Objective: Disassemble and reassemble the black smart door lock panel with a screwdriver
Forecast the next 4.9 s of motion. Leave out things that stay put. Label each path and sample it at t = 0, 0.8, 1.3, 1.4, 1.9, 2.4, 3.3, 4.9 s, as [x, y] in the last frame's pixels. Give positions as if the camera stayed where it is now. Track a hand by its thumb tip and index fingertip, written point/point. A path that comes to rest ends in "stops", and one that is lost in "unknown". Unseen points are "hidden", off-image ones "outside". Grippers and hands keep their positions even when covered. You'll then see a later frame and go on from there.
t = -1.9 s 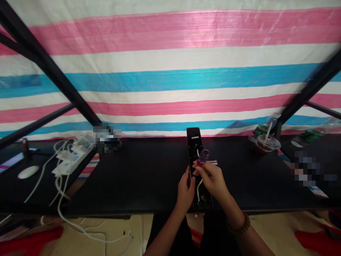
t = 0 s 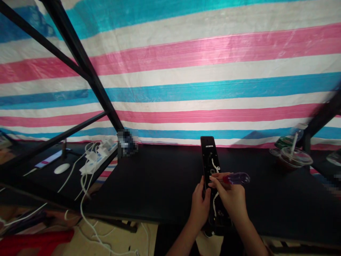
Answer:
purple and red handled screwdriver: [229, 180] [257, 199] [263, 190] [264, 190] [264, 190] [264, 191] [238, 186] [236, 187]
left hand: [209, 188]/[205, 175] [211, 192]/[210, 180] [151, 154]/[150, 150] [140, 147]/[137, 145] [135, 138]/[131, 137] [149, 139]/[148, 137] [207, 174]/[207, 180] [139, 137]/[134, 136]
right hand: [212, 180]/[213, 178] [233, 187]/[232, 190] [253, 192]/[249, 192] [252, 192]/[247, 192] [254, 193]/[248, 192] [253, 193]/[248, 192] [235, 193]/[234, 190] [234, 193]/[233, 191]

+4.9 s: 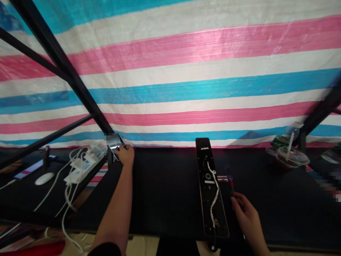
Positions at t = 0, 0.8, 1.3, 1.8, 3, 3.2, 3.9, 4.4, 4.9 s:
purple and red handled screwdriver: [232, 191] [231, 190] [231, 190] [250, 188] [238, 188] [245, 188] [209, 179] [212, 182] [212, 180]
left hand: [129, 141]/[124, 141] [202, 179]/[199, 171] [202, 185]/[204, 173] [202, 188]/[205, 179] [199, 184]/[202, 177] [201, 185]/[200, 173] [204, 189]/[205, 179] [206, 188]/[209, 186] [206, 189]/[208, 186]
right hand: [231, 198]/[230, 195] [230, 198]/[230, 195] [230, 199]/[230, 195] [246, 191]/[244, 192] [225, 190]/[217, 194] [229, 186]/[219, 188] [209, 185]/[202, 187] stops

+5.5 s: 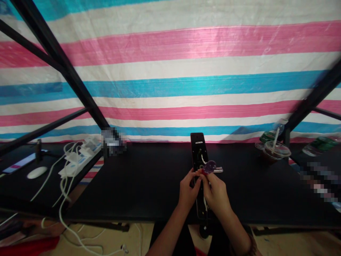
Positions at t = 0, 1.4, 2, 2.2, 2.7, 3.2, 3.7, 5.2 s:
purple and red handled screwdriver: [208, 169] [210, 175] [206, 168] [206, 171] [204, 176] [205, 175] [202, 173] [219, 124]
left hand: [200, 179]/[201, 175] [199, 179]/[201, 176] [200, 179]/[201, 178] [200, 180]/[202, 176] [199, 180]/[201, 175] [198, 180]/[202, 176] [199, 180]/[201, 176] [196, 185]/[193, 172]
right hand: [204, 177]/[197, 175] [206, 180]/[199, 177] [202, 177]/[197, 176] [201, 175]/[197, 177] [202, 179]/[195, 179] [200, 176]/[196, 175] [202, 178]/[196, 176] [211, 128]/[209, 130]

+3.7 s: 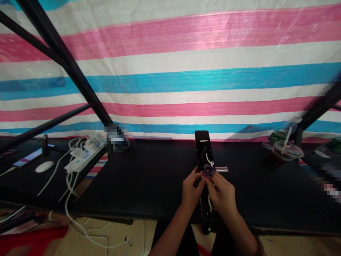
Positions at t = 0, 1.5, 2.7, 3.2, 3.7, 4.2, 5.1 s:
purple and red handled screwdriver: [207, 172] [225, 121] [216, 113] [217, 113] [213, 110] [215, 110] [220, 111]
left hand: [203, 179]/[205, 175] [200, 184]/[197, 171] [201, 189]/[198, 174] stops
right hand: [207, 178]/[200, 175] [217, 126]/[215, 127] [209, 117]/[209, 119] [209, 117]/[212, 117] [210, 115]/[208, 116] [212, 116]/[209, 115] [215, 117]/[213, 118]

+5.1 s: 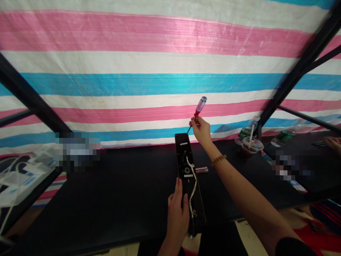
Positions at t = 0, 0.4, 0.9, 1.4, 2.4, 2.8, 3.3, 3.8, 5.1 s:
purple and red handled screwdriver: [196, 114] [195, 116] [192, 120] [191, 118] [198, 119] [188, 119] [188, 121] [196, 119] [196, 119]
right hand: [192, 120]/[190, 121] [191, 121]/[190, 122] [188, 125]/[186, 125] [188, 123]/[186, 124] [192, 123]/[190, 123] [185, 125]/[186, 125] [184, 125]/[184, 127] [190, 124]/[187, 123] [191, 123]/[189, 122]

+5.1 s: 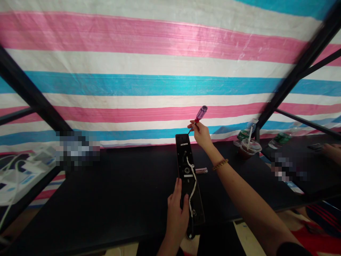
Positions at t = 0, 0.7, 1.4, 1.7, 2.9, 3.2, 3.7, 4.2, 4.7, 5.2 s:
purple and red handled screwdriver: [197, 120] [218, 155] [220, 172] [212, 164] [231, 167] stops
black lock back cover plate: [189, 176] [189, 176] [189, 176] [189, 176] [231, 180] [242, 181] [238, 178] stops
small brass-colored metal plate: hidden hidden hidden hidden [190, 174] [179, 185] [173, 202] [170, 201] stops
white lock cable: [195, 186] [195, 186] [195, 186] [195, 186] [195, 186] [195, 186] [195, 186] [204, 175] [199, 167] hidden
left hand: [184, 195]/[180, 179] [178, 172]/[173, 163] [157, 186]/[158, 185] [155, 185]/[154, 183] [188, 170]/[189, 166] [178, 181]/[179, 176] [172, 187]/[173, 183] [179, 146]/[179, 149] [179, 146]/[180, 146] [185, 188]/[177, 176]
right hand: [192, 124]/[190, 123] [212, 155]/[211, 154] [220, 174]/[219, 176] [207, 162]/[206, 158] unknown

